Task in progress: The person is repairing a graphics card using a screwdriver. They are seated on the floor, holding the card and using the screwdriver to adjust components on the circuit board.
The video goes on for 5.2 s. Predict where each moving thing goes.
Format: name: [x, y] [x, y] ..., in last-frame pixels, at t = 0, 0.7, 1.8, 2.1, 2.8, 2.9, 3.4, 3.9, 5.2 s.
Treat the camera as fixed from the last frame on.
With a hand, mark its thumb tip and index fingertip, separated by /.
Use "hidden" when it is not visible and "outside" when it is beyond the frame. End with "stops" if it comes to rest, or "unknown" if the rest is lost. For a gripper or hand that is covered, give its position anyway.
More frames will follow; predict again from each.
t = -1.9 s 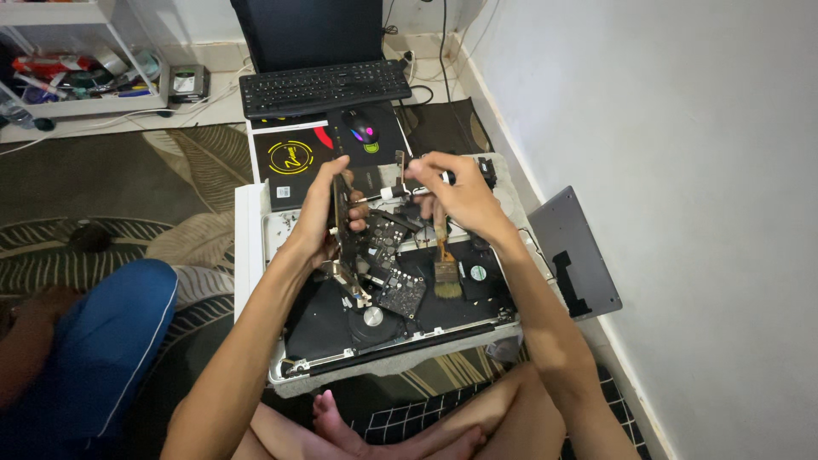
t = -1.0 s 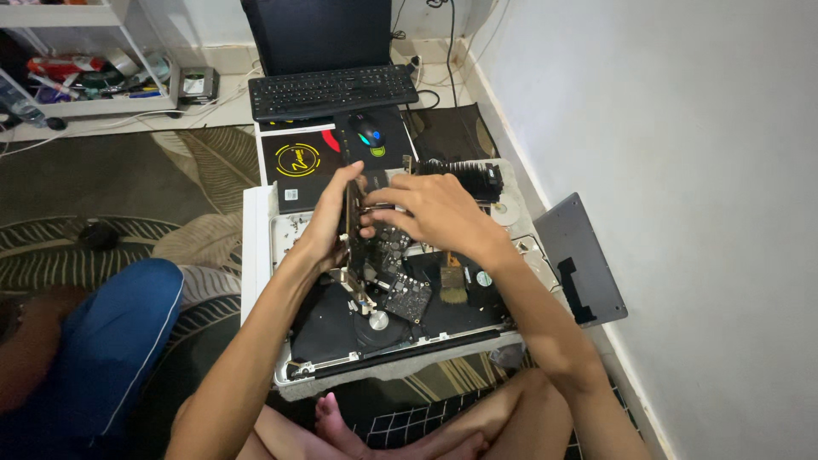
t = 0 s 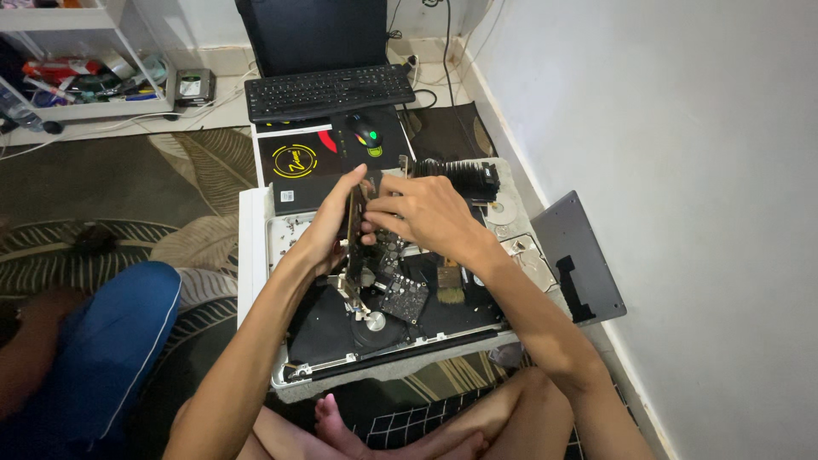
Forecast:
black graphics card: [354, 243] [354, 242] [265, 220] [264, 222] [279, 216] [289, 218] [313, 219] stops
black and white screwdriver: hidden hidden hidden hidden hidden [397, 161] [449, 151] [439, 156] [435, 146]
left hand: [366, 165]/[375, 192] [363, 163]/[370, 187] [207, 154]/[255, 146] [209, 154]/[258, 147] [232, 148]/[280, 148] [248, 147]/[297, 149] [281, 146]/[321, 159] [289, 147]/[325, 161] [291, 148]/[326, 161]
right hand: [368, 211]/[370, 212] [374, 209]/[379, 210] [340, 225]/[341, 214] [306, 214]/[317, 208] [349, 191]/[337, 183] [387, 179]/[362, 149] [444, 136]/[438, 109] [440, 137]/[436, 127] [438, 142]/[429, 126]

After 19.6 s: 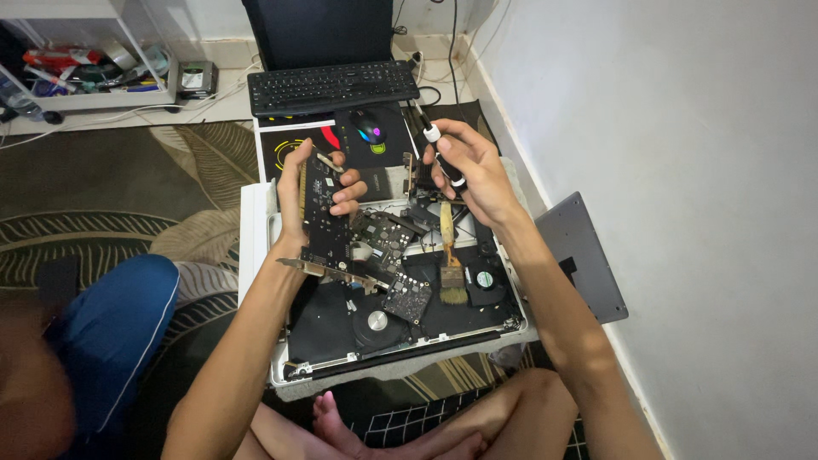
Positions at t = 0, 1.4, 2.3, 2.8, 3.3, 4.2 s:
black graphics card: [326, 215] [329, 218] [346, 233] [350, 237] [355, 253] [346, 253]
black and white screwdriver: [438, 144] [426, 154] [424, 180] [432, 190] [440, 191] [425, 218]
left hand: [306, 142]/[339, 159] [320, 145]/[349, 164] [353, 152]/[376, 175] [357, 157]/[382, 181] [359, 165]/[379, 196] [342, 176]/[370, 196]
right hand: [441, 142]/[431, 126] [428, 151]/[419, 136] [421, 193]/[426, 172] [442, 183]/[446, 180] [442, 192]/[456, 178] [422, 215]/[437, 210]

